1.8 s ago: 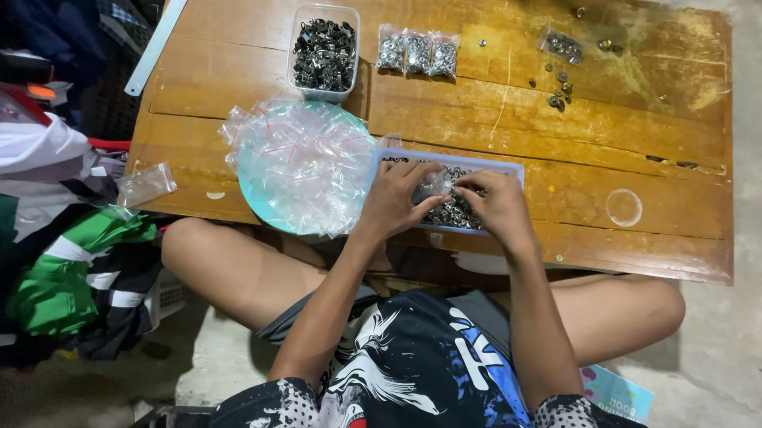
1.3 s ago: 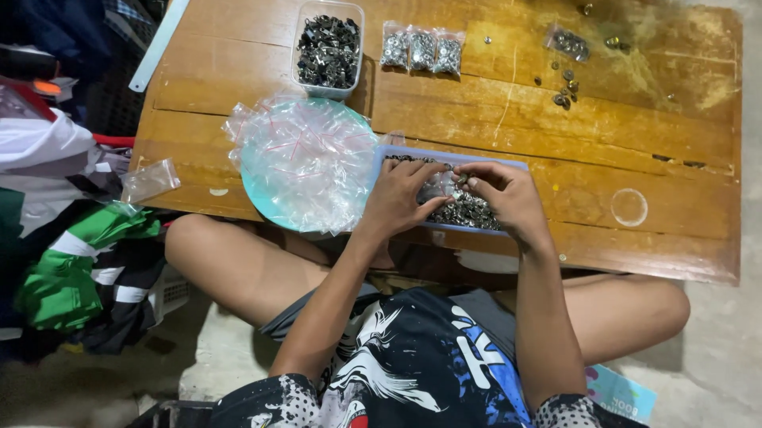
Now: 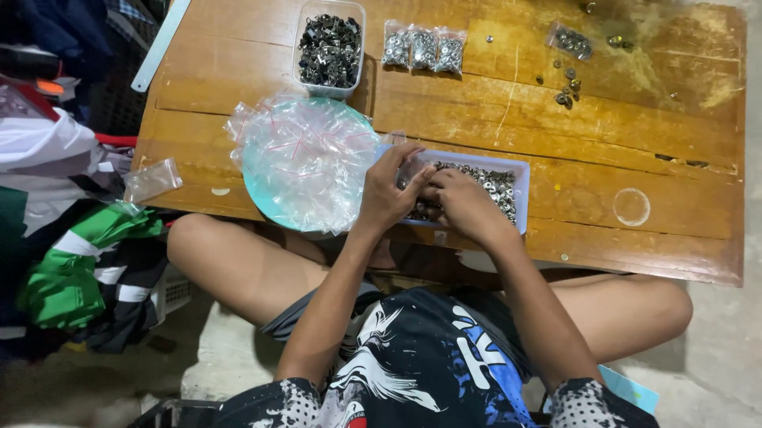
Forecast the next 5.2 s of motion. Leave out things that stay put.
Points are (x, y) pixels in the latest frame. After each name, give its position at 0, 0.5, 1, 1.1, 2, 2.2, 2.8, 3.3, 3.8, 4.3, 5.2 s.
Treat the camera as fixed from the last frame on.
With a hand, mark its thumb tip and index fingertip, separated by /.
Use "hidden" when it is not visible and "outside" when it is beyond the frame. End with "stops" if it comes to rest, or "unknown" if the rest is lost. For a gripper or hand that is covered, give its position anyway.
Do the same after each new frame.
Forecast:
small clear zip bag of metal snaps: (411, 170) (428, 179) (436, 184) (436, 184) (437, 187) (439, 185) (419, 171) (420, 172) (423, 175) (425, 176) (432, 179)
small gold button: hidden hidden hidden hidden hidden hidden hidden hidden (517, 175) (558, 186) (557, 186)
left hand: (436, 170)/(425, 147) (448, 189)/(440, 158) (450, 196)/(445, 164) (448, 200)/(447, 167) (449, 202)/(450, 169) (451, 202)/(451, 169) (443, 180)/(428, 148) (442, 180)/(429, 147) (446, 185)/(433, 152) (448, 187)/(437, 154) (448, 189)/(442, 157)
right hand: (436, 217)/(425, 197) (478, 192)/(467, 181) (478, 187)/(475, 175) (480, 189)/(473, 175) (457, 185)/(453, 173) (463, 179)/(460, 168) (451, 191)/(443, 180) (442, 196)/(439, 191) (515, 177)/(517, 169) (560, 186)/(561, 180) (468, 191)/(458, 177)

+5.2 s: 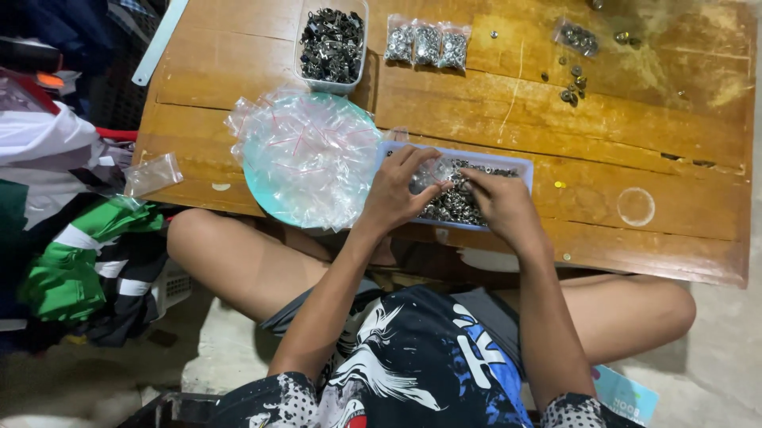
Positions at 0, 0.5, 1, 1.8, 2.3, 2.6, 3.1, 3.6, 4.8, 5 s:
right hand: (468, 187)/(458, 173) (481, 179)/(473, 164) (461, 183)/(446, 163) (496, 176)/(489, 162) (465, 199)/(452, 186) (481, 182)/(475, 172) (467, 183)/(463, 168) (467, 172)/(458, 156) (470, 182)/(462, 172) (473, 178)/(468, 168)

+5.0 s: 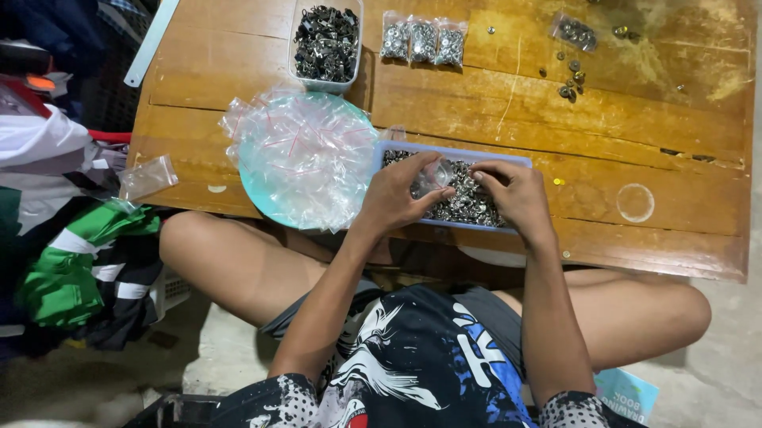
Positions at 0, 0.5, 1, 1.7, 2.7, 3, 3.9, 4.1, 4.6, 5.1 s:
right hand: (472, 178)/(467, 168) (495, 177)/(474, 161) (459, 177)/(446, 163) (444, 192)/(436, 189) (474, 184)/(472, 170) (478, 183)/(475, 171) (484, 171)/(478, 160) (476, 185)/(481, 169) (448, 189)/(436, 178) (470, 184)/(467, 171)

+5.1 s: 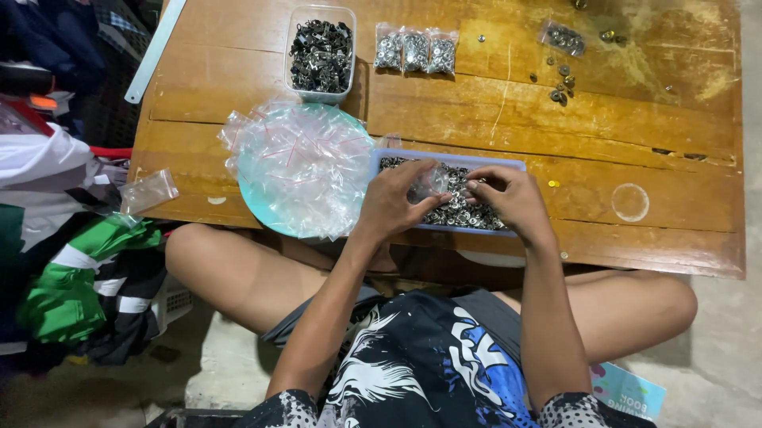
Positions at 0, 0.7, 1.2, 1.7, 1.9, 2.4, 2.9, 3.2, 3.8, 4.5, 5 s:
right hand: (467, 188)/(464, 176) (454, 184)/(435, 163) (471, 172)/(466, 152) (446, 201)/(438, 179) (459, 205)/(444, 193) (470, 172)/(472, 164) (461, 174)/(461, 159) (445, 176)/(440, 164) (453, 163)/(453, 151) (448, 176)/(440, 159) (478, 172)/(465, 161)

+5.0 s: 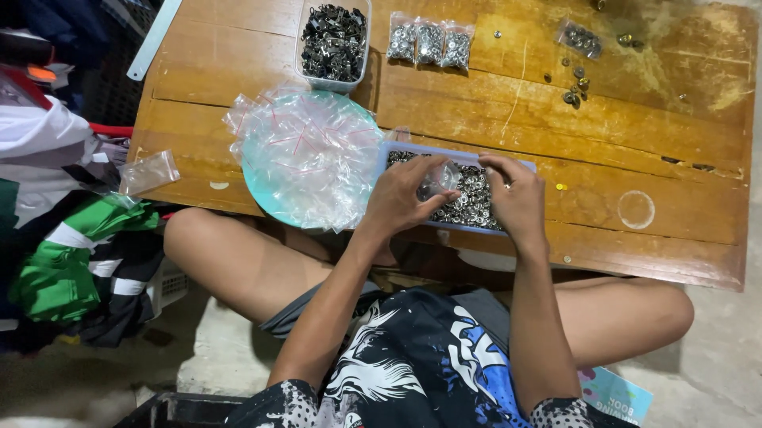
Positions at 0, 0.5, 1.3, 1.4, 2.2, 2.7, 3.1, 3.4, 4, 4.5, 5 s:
left hand: (458, 198)/(452, 160) (451, 190)/(445, 154) (454, 194)/(443, 156) (454, 195)/(444, 157) (448, 190)/(449, 162) (451, 180)/(438, 150) (448, 177)/(435, 153) (448, 182)/(436, 155) (450, 186)/(440, 157) (450, 193)/(442, 161) (447, 198)/(445, 163)
right hand: (489, 171)/(476, 159) (446, 204)/(440, 194) (477, 193)/(476, 167) (478, 191)/(476, 170) (474, 176)/(464, 162) (442, 179)/(437, 168) (429, 196)/(423, 184) (462, 201)/(448, 187) (484, 190)/(478, 173) (489, 189)/(478, 170) (459, 180)/(456, 159)

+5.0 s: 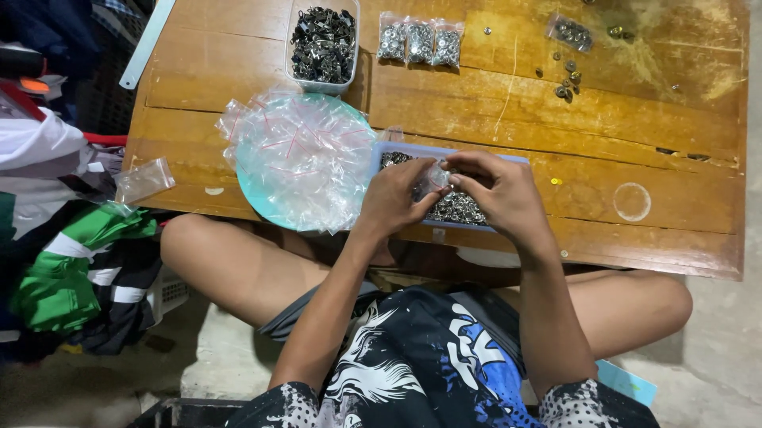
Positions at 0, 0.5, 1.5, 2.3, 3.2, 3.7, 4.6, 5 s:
small clear zip bag of metal snaps: (432, 180) (431, 183) (417, 173) (418, 170) (419, 171) stops
left hand: (441, 196)/(438, 161) (439, 197)/(439, 162) (436, 175)/(428, 149) (433, 176)/(427, 151) (435, 176)/(427, 151) (435, 178)/(427, 151) (439, 179)/(430, 153) (443, 186)/(431, 155)
right hand: (451, 177)/(447, 156) (461, 185)/(439, 165) (431, 198)/(436, 188) (433, 191)/(436, 188) (430, 189)/(438, 186) (435, 197)/(434, 186) (479, 182)/(473, 173) (472, 189)/(463, 181)

